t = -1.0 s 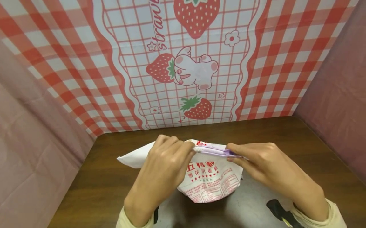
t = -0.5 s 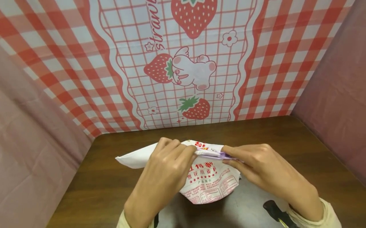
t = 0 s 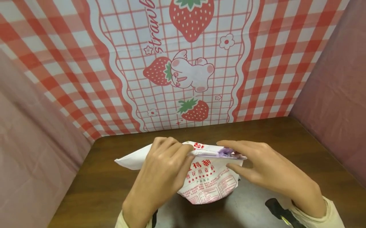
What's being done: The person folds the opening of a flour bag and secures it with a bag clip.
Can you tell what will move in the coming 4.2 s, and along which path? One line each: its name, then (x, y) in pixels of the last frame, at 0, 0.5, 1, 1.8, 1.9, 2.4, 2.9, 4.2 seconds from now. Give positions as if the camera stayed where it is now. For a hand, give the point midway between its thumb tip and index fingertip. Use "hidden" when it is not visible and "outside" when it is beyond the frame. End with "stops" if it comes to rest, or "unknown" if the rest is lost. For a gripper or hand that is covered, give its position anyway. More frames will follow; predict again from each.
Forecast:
white flour bag with red print: (201, 175) (200, 174) (200, 174) (199, 172) (199, 171) (197, 159) (196, 148) (194, 130)
purple bag clip: (223, 153) (225, 157) (225, 157) (224, 159) (224, 157) (219, 144) (215, 133) (210, 113)
left hand: (195, 152) (192, 179) (180, 192) (193, 185) (193, 182) (191, 172) (189, 164) (187, 143)
right hand: (227, 156) (253, 148) (245, 180) (227, 184) (227, 181) (226, 172) (219, 160) (216, 138)

